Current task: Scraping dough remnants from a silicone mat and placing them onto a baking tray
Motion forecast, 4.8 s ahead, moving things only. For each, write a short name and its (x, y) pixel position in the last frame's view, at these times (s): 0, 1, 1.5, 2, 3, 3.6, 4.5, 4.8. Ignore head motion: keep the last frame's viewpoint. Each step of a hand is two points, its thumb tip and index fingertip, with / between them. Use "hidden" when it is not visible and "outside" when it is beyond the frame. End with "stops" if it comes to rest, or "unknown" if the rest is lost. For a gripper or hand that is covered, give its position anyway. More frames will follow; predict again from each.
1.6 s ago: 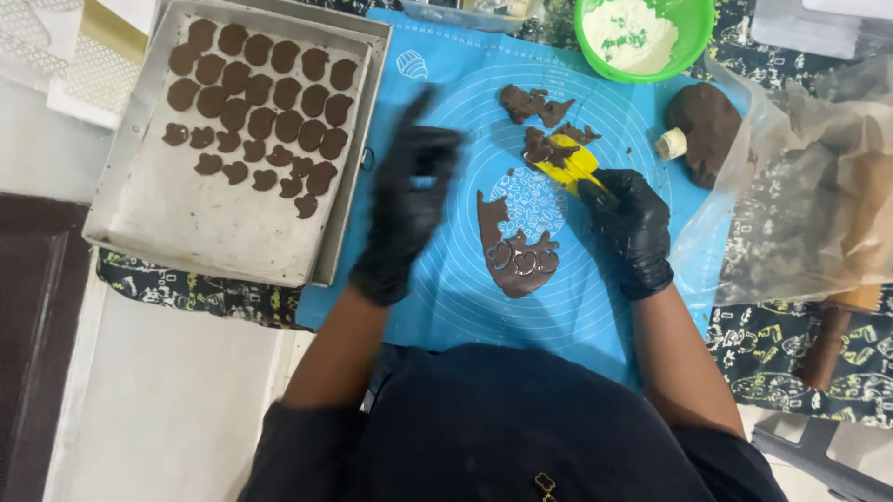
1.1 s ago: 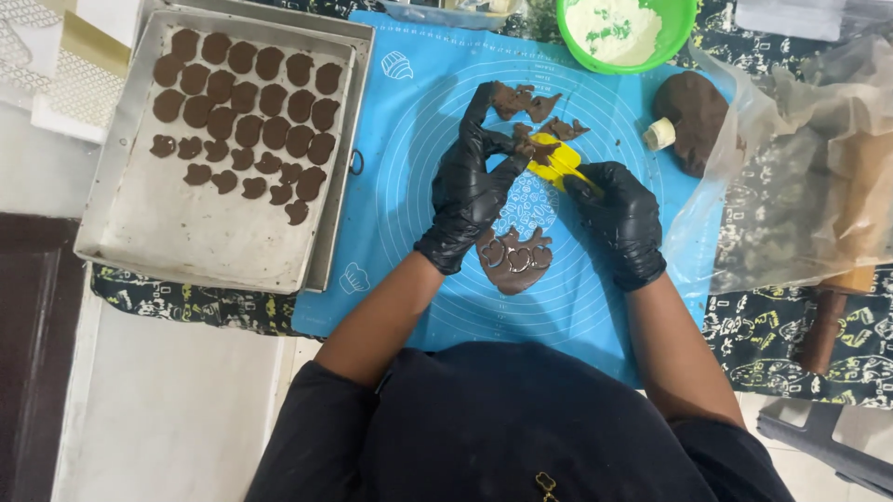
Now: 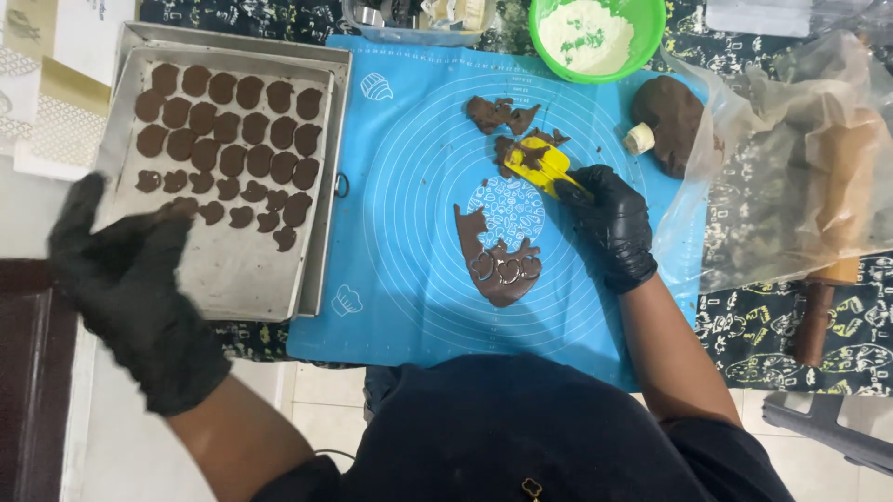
yellow plastic spatula: (544, 166) (548, 165) (556, 160) (550, 152) (556, 211) (555, 256) (586, 266) (590, 254)
duck-shaped chocolate dough cutout: (183, 208) (160, 207) (159, 216) stops
left hand: (191, 213)/(95, 184) (146, 206)/(95, 184) (262, 189)/(271, 155) (485, 223)/(475, 186) (531, 287)/(519, 193) (534, 327)/(535, 224) (520, 295)/(504, 219) (518, 268)/(491, 204)
right hand: (563, 186)/(569, 177) (553, 183)/(572, 179) (568, 182)/(582, 172) (559, 187)/(566, 157) (580, 243)/(582, 220) (579, 299)/(579, 265) (619, 280)/(615, 282) (642, 289)/(622, 275)

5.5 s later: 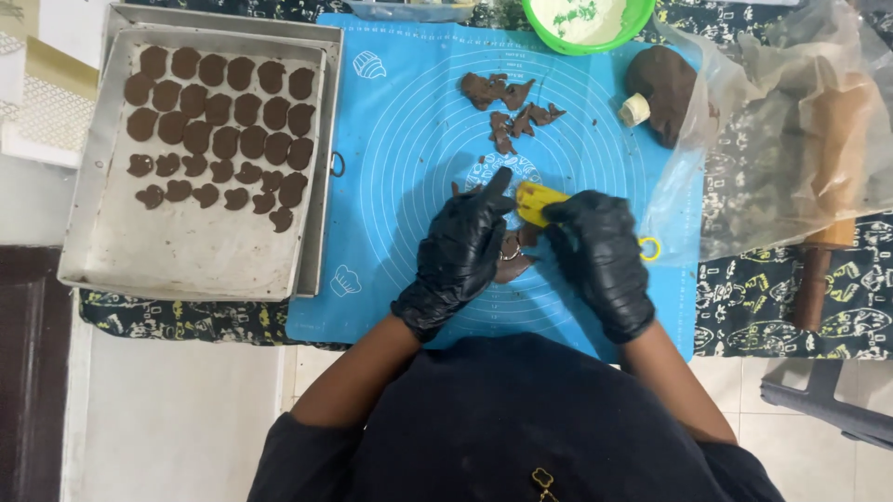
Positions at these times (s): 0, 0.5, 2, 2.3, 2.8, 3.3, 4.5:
duck-shaped chocolate dough cutout: hidden hidden hidden hidden (519, 240) (511, 228) (117, 177)
left hand: (511, 228)/(515, 196) (483, 220)/(480, 198) (501, 246)/(495, 196) (486, 249)/(485, 194) (497, 258)/(516, 234) (495, 234)/(519, 223) (136, 185)/(119, 173)
right hand: (550, 236)/(546, 214) (522, 239)/(525, 219) (517, 251)/(527, 230) (516, 248)/(523, 225) (538, 229)/(542, 222) (543, 231)/(547, 222) (560, 209)/(552, 209)

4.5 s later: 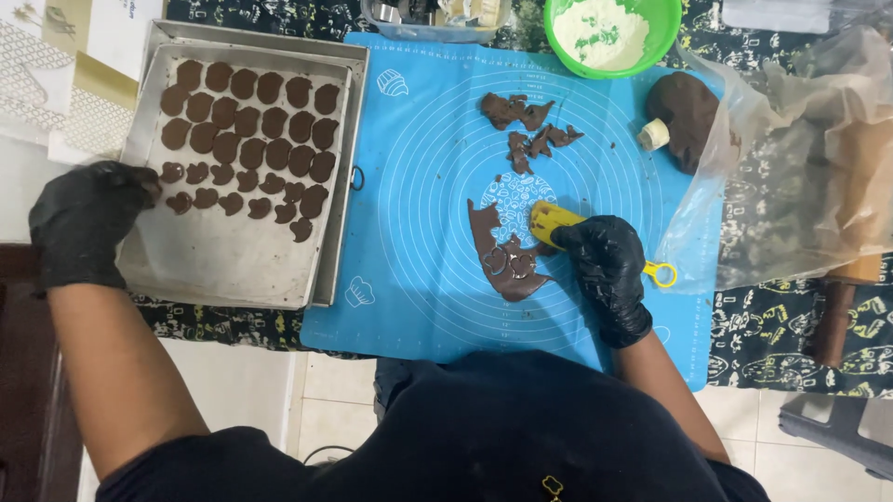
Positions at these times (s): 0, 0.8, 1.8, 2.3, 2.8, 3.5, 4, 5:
yellow plastic spatula: (557, 222) (558, 224) (568, 228) (584, 223) (558, 233) (565, 261) (550, 262) (563, 228)
duck-shaped chocolate dough cutout: (520, 265) (520, 265) (520, 265) (520, 265) (520, 265) (520, 265) (516, 255) (526, 220)
small jagged chocolate dough scrap: hidden hidden hidden hidden hidden (542, 254) (535, 256) (549, 221)
left hand: (165, 193)/(150, 180) (153, 177)/(151, 155) (458, 216)/(447, 179) (548, 284)/(543, 210) (547, 314)/(531, 205) (527, 265)/(495, 190) (522, 249)/(501, 185) (541, 261)/(497, 214)
right hand: (573, 233)/(564, 232) (571, 236)/(565, 232) (592, 256)/(596, 213) (598, 254)/(607, 241) (571, 261)/(579, 249) (584, 291)/(588, 270) (579, 277)/(577, 258) (585, 246)/(590, 221)

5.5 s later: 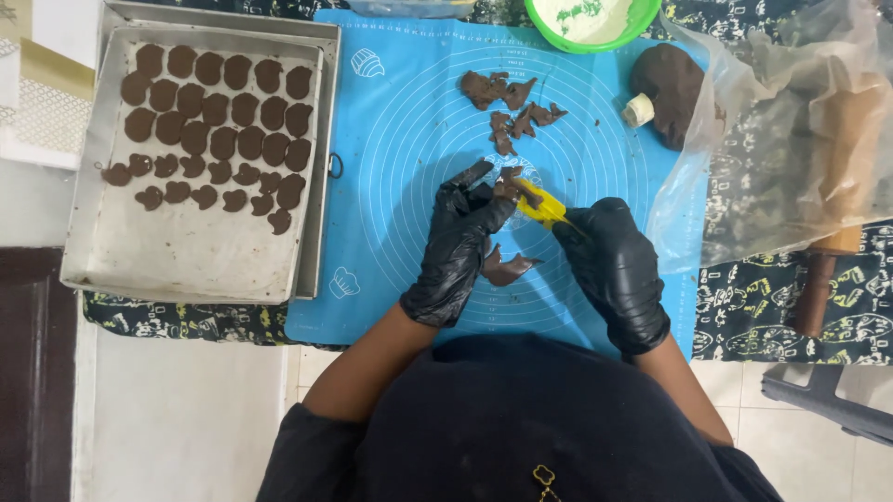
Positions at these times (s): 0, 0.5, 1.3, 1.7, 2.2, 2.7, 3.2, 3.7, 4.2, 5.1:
yellow plastic spatula: (543, 205) (556, 184) (557, 169) (558, 169) (557, 171) (580, 165) (773, 118) (534, 167) (475, 165) (473, 203)
duck-shaped chocolate dough cutout: (505, 191) (489, 194) (120, 207) (124, 191) (123, 194) stops
small jagged chocolate dough scrap: (529, 195) (534, 168) (540, 155) (539, 155) (540, 157) (563, 146) (775, 77) (455, 113) stops
left hand: (506, 209)/(488, 165) (494, 205)/(480, 163) (124, 221)/(89, 192) (129, 192)/(89, 188) (120, 196)/(87, 172) (51, 177)/(21, 158) (439, 143)/(429, 98) (454, 141)/(429, 92) (439, 129)/(405, 95) (445, 143)/(397, 87)
right hand: (559, 233)/(567, 210) (570, 210)/(579, 195) (581, 194)/(582, 181) (579, 193)/(585, 178) (579, 190)/(582, 181) (602, 198)/(606, 182) (727, 169)/(757, 151) (559, 196)/(560, 179) (500, 187)/(509, 173) (496, 217)/(503, 198)

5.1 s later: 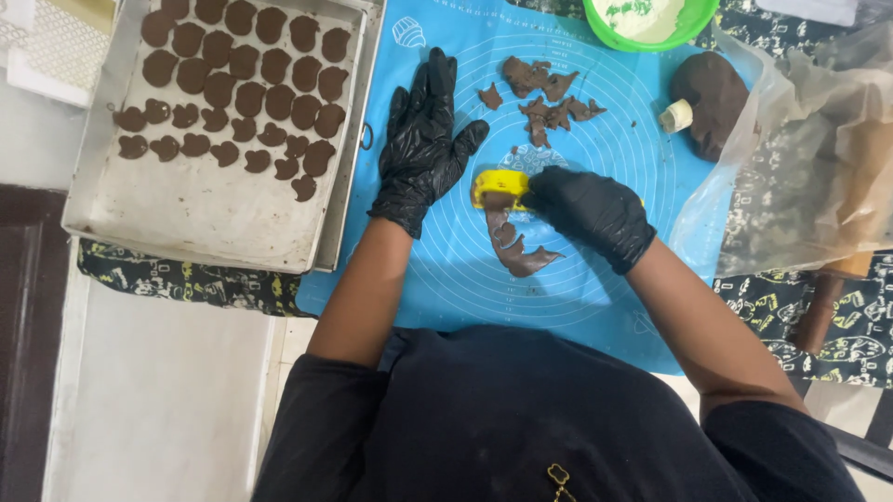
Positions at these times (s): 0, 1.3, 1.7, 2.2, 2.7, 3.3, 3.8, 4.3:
yellow plastic spatula: (504, 190) (558, 168) (571, 142) (581, 131) stops
duck-shaped chocolate dough cutout: (504, 234) (530, 172) (528, 150) (504, 162) (285, 166) (277, 183) (270, 198) (272, 198)
chocolate dough strip: (497, 204) (549, 159) (556, 130) (568, 111) stops
left hand: (484, 124)/(444, 59) (494, 114)/(474, 81) (530, 169)/(521, 124) (493, 141)/(510, 127) (300, 167)/(213, 114) (274, 182)/(242, 151) (279, 190)/(253, 177) (248, 185)/(217, 156)
right hand: (525, 206)/(532, 188) (592, 177)/(584, 180) (595, 172)/(593, 150) (591, 150)/(603, 116) (611, 145)/(613, 112) (607, 154)/(613, 123) stops

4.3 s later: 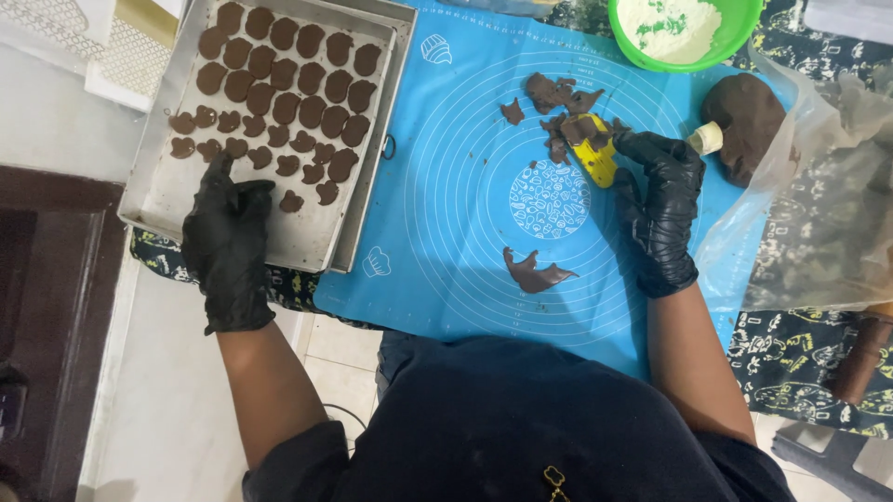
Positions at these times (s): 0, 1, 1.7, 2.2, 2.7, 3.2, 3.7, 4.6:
duck-shaped chocolate dough cutout: (290, 202) (297, 204) (311, 213) (312, 214) (325, 216) stops
flat chocolate dough sheet remnant: (536, 278) (536, 278) (536, 278) (536, 278) (536, 278) (512, 266) (489, 255) hidden
left hand: (270, 190)/(244, 162) (319, 195)/(295, 160) (301, 199)/(273, 168) (294, 189)/(280, 165) (317, 191)/(306, 178) (487, 150)/(488, 137) (476, 92)/(464, 54) (472, 91)/(472, 59)
right hand: (623, 175)/(622, 141) (619, 173)/(622, 143) (621, 171)/(621, 143) (619, 167)/(616, 143) (620, 169)/(620, 145) (518, 284)/(497, 238) (516, 283)/(485, 252) (518, 230)/(508, 218)

